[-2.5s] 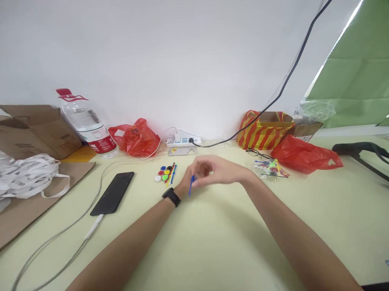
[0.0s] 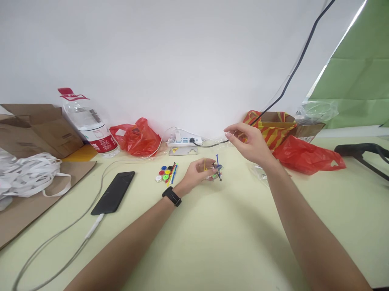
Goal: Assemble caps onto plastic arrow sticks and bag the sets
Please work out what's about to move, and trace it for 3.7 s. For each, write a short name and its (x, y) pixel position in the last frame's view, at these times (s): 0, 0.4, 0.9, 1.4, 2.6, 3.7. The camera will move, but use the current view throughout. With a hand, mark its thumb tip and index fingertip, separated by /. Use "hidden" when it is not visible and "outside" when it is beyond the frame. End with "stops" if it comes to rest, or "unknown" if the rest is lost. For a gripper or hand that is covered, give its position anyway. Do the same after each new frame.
blue arrow stick with cap: (218, 167) (215, 185) (217, 192) (220, 189) hidden hidden
clear plastic bag of colorful capped sticks: (211, 171) (207, 193) (207, 203) (213, 196) (209, 211) (206, 207)
left hand: (218, 172)/(217, 163) (214, 187)/(213, 176) (208, 194)/(210, 193) (210, 203)/(211, 183) (210, 196)/(210, 207) (200, 187)/(197, 194)
right hand: (227, 134)/(224, 133) (240, 147)/(232, 149) (218, 178)/(216, 183) (225, 182)/(219, 183) (215, 184)/(214, 189) (216, 184)/(216, 188)

